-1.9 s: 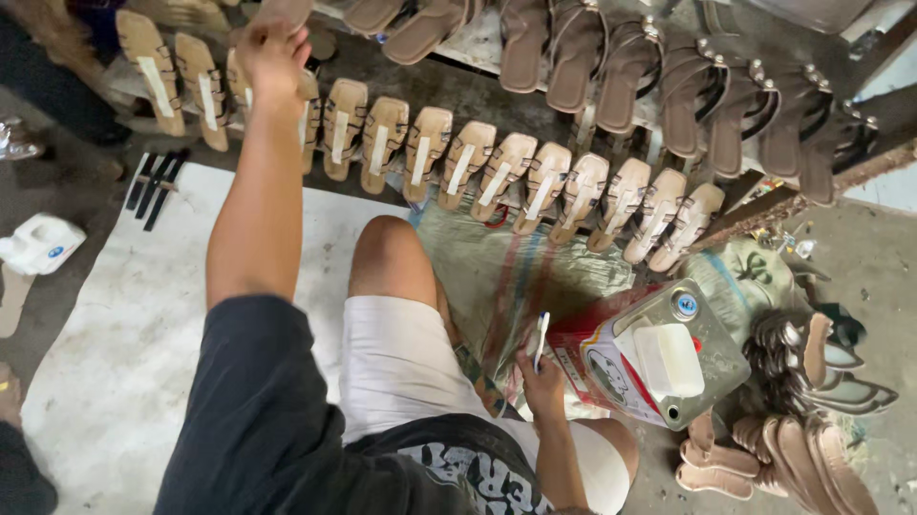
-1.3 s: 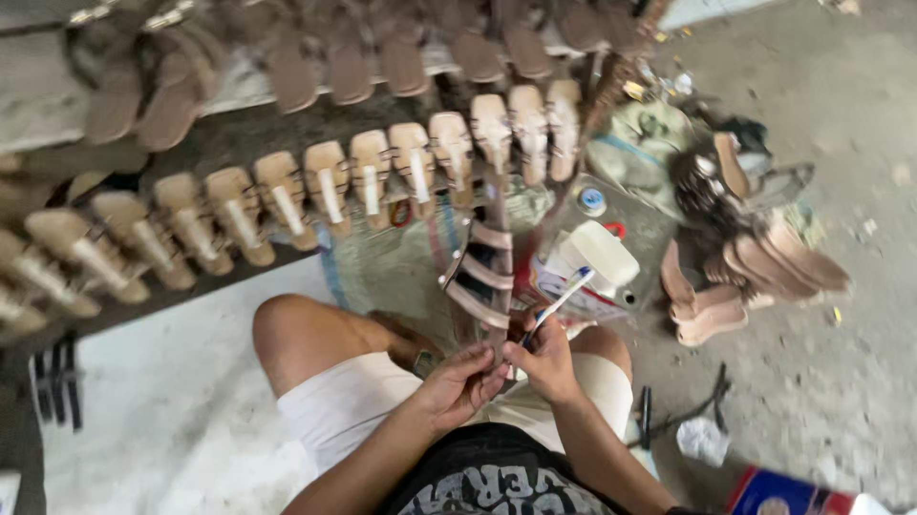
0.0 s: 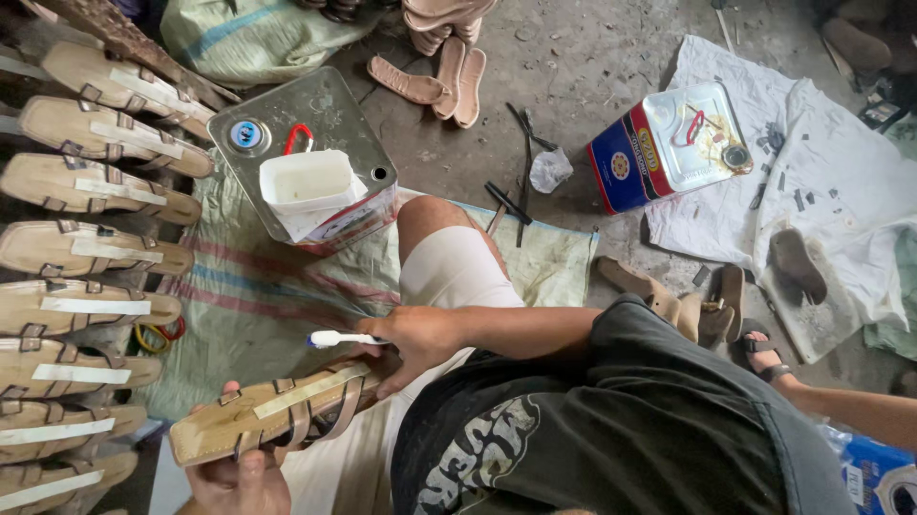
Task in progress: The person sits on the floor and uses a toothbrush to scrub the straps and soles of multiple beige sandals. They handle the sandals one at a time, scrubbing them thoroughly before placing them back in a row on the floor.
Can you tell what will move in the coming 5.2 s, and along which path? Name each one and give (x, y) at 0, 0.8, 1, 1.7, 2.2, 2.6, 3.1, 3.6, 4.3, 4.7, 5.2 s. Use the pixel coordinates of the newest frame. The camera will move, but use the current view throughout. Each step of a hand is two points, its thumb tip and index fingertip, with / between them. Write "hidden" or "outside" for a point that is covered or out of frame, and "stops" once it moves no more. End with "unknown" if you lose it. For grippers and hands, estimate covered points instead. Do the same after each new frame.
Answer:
white and blue toothbrush: (358, 339) (342, 161) (295, 170) (374, 216) (353, 341) (345, 338) (349, 343) (372, 355) (360, 348) (381, 351) (375, 345)
beige strappy sandal: (275, 412) (313, 397) (320, 395) (276, 392) (262, 383) (265, 381) (264, 383) (274, 387) (315, 408) (327, 397) (341, 417)
left hand: (254, 449)/(202, 409) (353, 415)/(252, 421) (366, 402)/(272, 401) (333, 391)/(237, 419) (346, 391)/(301, 411) (346, 390)/(306, 409) (346, 399)/(314, 415) (358, 395)/(289, 421) (384, 429)/(274, 421) (383, 429)/(280, 393) (372, 456)/(272, 387)
right hand: (387, 401)/(375, 350) (325, 164)/(311, 152) (287, 172)/(274, 169) (393, 213)/(376, 206) (367, 338)/(351, 332) (362, 332)/(348, 328) (367, 336)/(352, 331) (380, 353)/(369, 346) (366, 343)/(356, 340) (383, 342)/(376, 340) (376, 330)/(365, 332)

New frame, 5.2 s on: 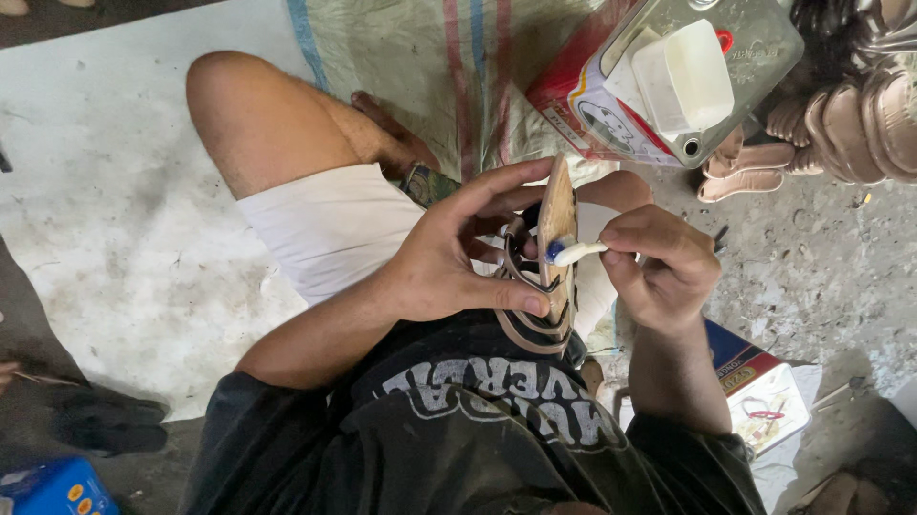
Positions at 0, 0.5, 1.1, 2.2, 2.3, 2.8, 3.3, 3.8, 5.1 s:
white and blue toothbrush: (596, 248) (629, 298) (709, 85) (593, 240) (599, 235) (615, 206) (601, 236) (610, 183) (688, 163)
beige strappy sandal: (553, 257) (561, 274) (477, 255) (542, 244) (544, 247) (544, 251) (541, 244) (541, 266) (500, 220)
left hand: (535, 310)/(542, 162) (531, 290)/(542, 165) (447, 164)/(509, 198) (528, 192)/(535, 123) (533, 198)/(541, 128) (538, 208)/(551, 135) (527, 203)/(539, 123) (519, 205)/(546, 147) (480, 178)/(473, 119)
right hand: (611, 243)/(614, 236) (641, 274)/(637, 267) (717, 74)/(714, 70) (593, 237)/(607, 233) (605, 236)/(614, 228) (617, 213)/(628, 203) (605, 238)/(615, 228) (607, 200)/(615, 188) (697, 169)/(700, 157)

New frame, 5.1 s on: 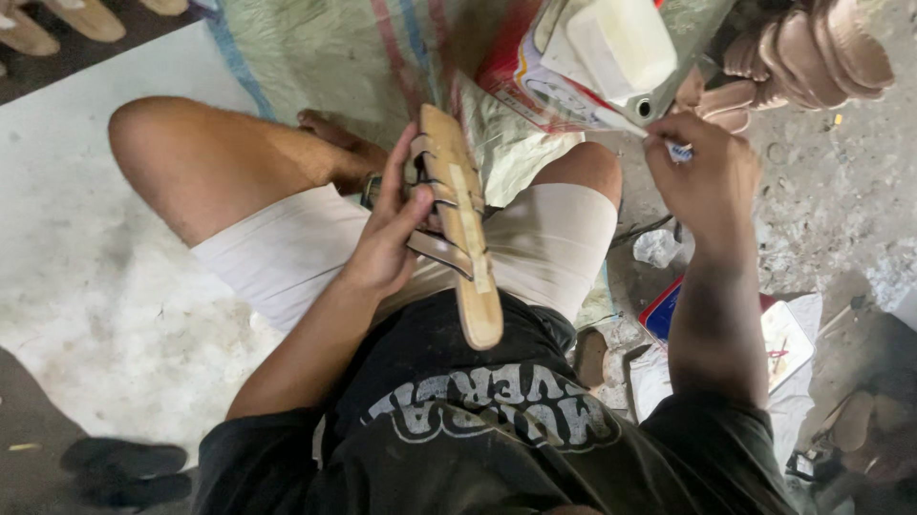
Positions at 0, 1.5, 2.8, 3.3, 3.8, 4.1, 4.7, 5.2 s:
white and blue toothbrush: (639, 132) (578, 257) (541, 213) (522, 231) (532, 215) (665, 51) (630, 152) (530, 220)
beige strappy sandal: (458, 226) (443, 169) (472, 139) (484, 140) (425, 143) (442, 169) (454, 149) (459, 152)
left hand: (427, 191)/(413, 128) (419, 207)/(364, 108) (459, 247)/(468, 227) (446, 233)/(459, 206) (397, 190)/(433, 167) (421, 205)/(456, 199) (428, 198)/(457, 189) (453, 207)/(471, 196)
right hand: (649, 137)/(650, 124) (549, 278)/(524, 247) (548, 209)/(550, 202) (537, 222)/(533, 209) (544, 207)/(545, 202) (655, 35)/(652, 25) (641, 152)/(640, 138) (535, 225)/(540, 214)

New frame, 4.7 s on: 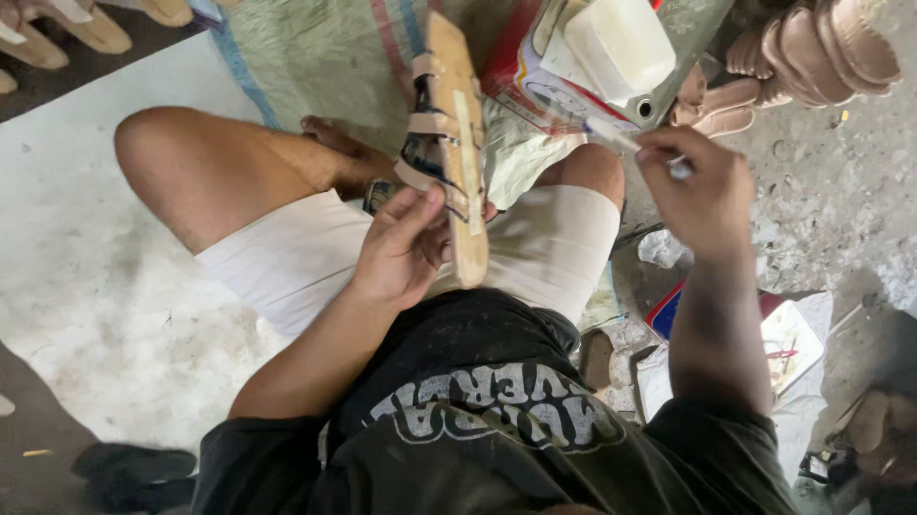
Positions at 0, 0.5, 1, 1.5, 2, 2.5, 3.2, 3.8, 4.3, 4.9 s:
white and blue toothbrush: (633, 146) (532, 216) (551, 239) (546, 250) (546, 276) (623, 183) (639, 39) (555, 212) (525, 232) (549, 208)
beige strappy sandal: (454, 146) (459, 148) (459, 154) (459, 160) (443, 158) (499, 129) (456, 177) (461, 164) (456, 157) (483, 194)
left hand: (429, 195)/(458, 186) (453, 203)/(472, 192) (465, 218)/(476, 202) (457, 216)/(473, 199) (443, 203)/(467, 190) (499, 227)/(496, 182) (474, 207)/(426, 144) (463, 209)/(437, 214) (467, 209)/(461, 204) (486, 228)/(472, 181)
right hand: (644, 146)/(643, 132) (537, 220)/(542, 209) (556, 234)/(559, 225) (552, 246)/(557, 240) (552, 279)/(558, 263) (577, 171)/(597, 170) (639, 31)/(635, 21) (558, 223)/(555, 199) (527, 240)/(530, 221) (549, 207)/(555, 191)

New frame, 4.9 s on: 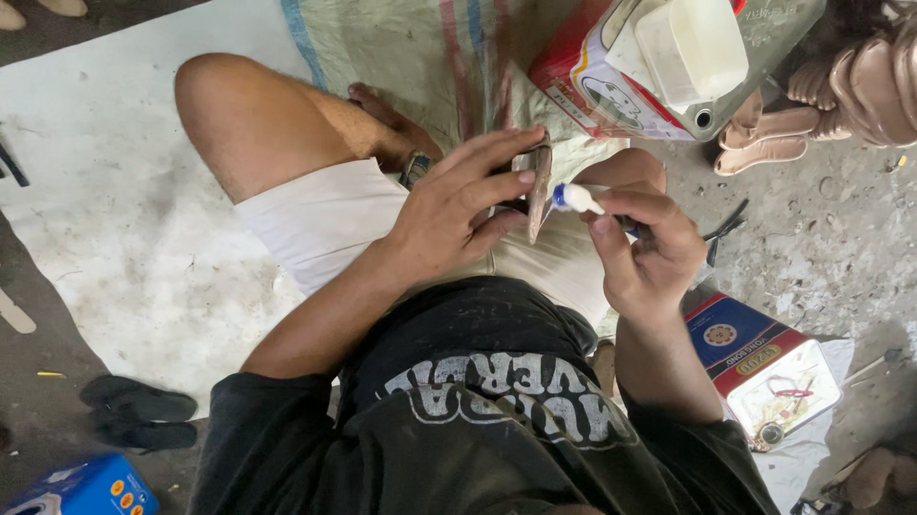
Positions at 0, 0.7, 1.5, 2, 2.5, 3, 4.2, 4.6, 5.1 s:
white and blue toothbrush: (599, 210) (632, 160) (603, 194) (577, 226) (574, 225) (683, 181) (575, 230) (577, 261) (575, 277)
beige strappy sandal: (536, 186) (528, 219) (518, 245) (515, 237) (516, 226) (501, 191) (515, 181) stops
left hand: (530, 222)/(531, 171) (525, 229)/(550, 140) (529, 214)/(556, 118) (519, 196)/(537, 101) (523, 200)/(529, 105) (475, 147)/(477, 77) (520, 256)/(480, 115) (519, 249)/(476, 105) (518, 236)/(471, 103)
right hand: (598, 209)/(609, 194) (632, 170)/(645, 152) (605, 195)/(614, 188) (584, 222)/(589, 216) (577, 221)/(586, 216) (691, 186)/(682, 170) (579, 239)/(582, 229) (585, 259)/(587, 251) (579, 271)/(586, 267)

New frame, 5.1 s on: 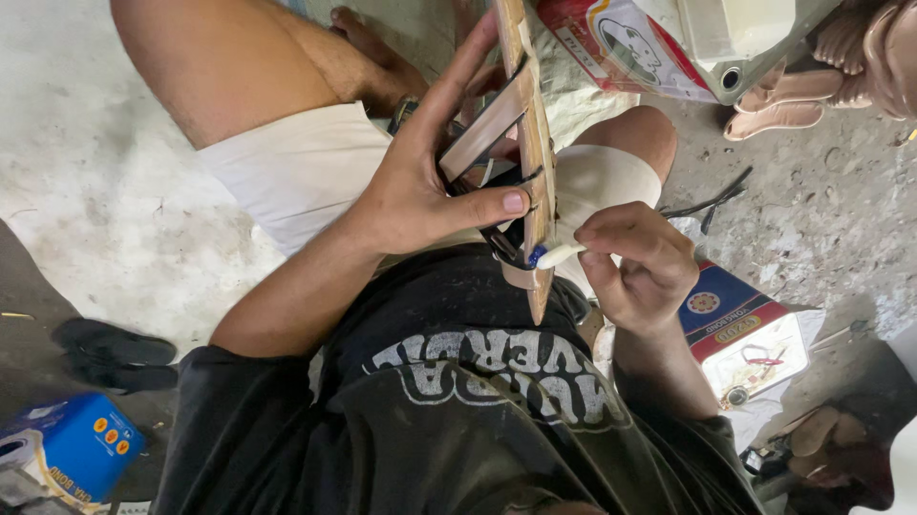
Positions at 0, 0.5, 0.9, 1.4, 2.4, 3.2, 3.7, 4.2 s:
white and blue toothbrush: (579, 248) (684, 285) outside hidden outside outside outside (559, 18)
beige strappy sandal: (526, 143) (520, 147) (470, 65) outside hidden hidden hidden hidden
left hand: (524, 202)/(480, 39) (493, 177)/(465, 35) (496, 153)/outside outside unknown
right hand: (583, 241)/(591, 237) (675, 270)/(649, 255) (667, 68)/(637, 11) outside outside outside outside (489, 114)/(504, 34)

